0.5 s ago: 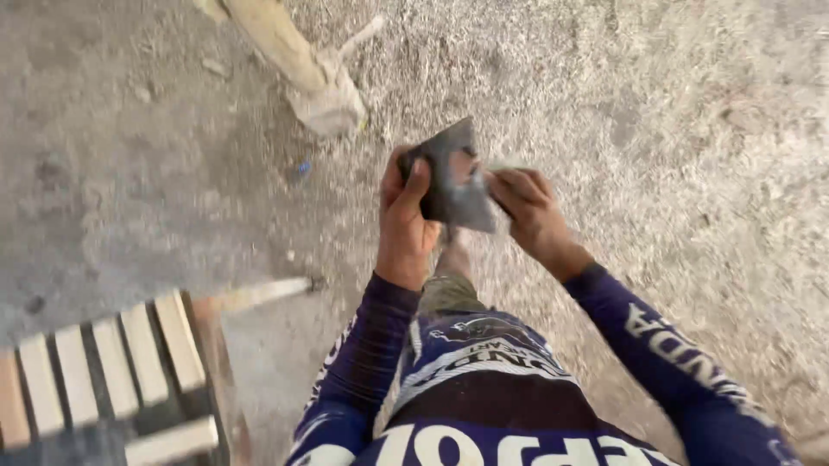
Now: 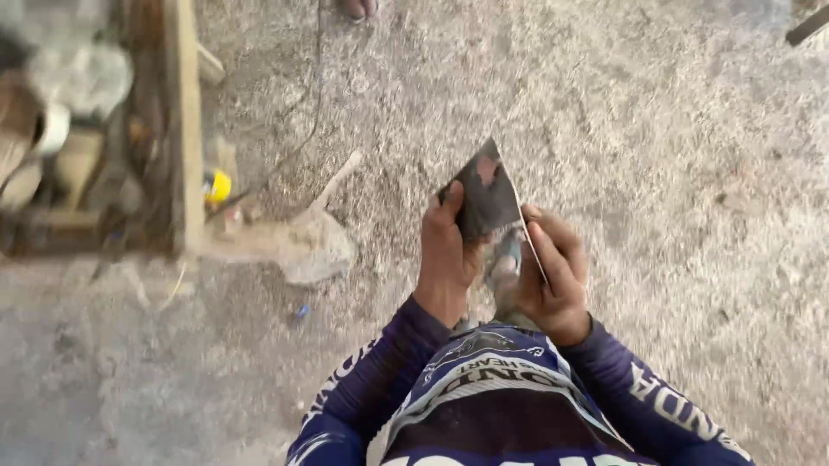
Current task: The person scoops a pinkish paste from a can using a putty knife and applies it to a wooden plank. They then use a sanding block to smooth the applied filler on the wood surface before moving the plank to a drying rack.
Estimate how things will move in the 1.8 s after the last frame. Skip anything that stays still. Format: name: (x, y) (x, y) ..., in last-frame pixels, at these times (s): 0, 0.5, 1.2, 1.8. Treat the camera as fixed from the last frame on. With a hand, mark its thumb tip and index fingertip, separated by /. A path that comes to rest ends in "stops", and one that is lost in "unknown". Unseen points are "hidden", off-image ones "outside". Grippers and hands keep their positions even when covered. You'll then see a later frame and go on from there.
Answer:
dark metal scraper with pink putty: (482, 194) outside outside outside
plain dark metal scraper: (535, 252) outside outside outside
left hand: (454, 184)/(466, 194) outside outside outside
right hand: (526, 242)/(531, 221) outside outside outside

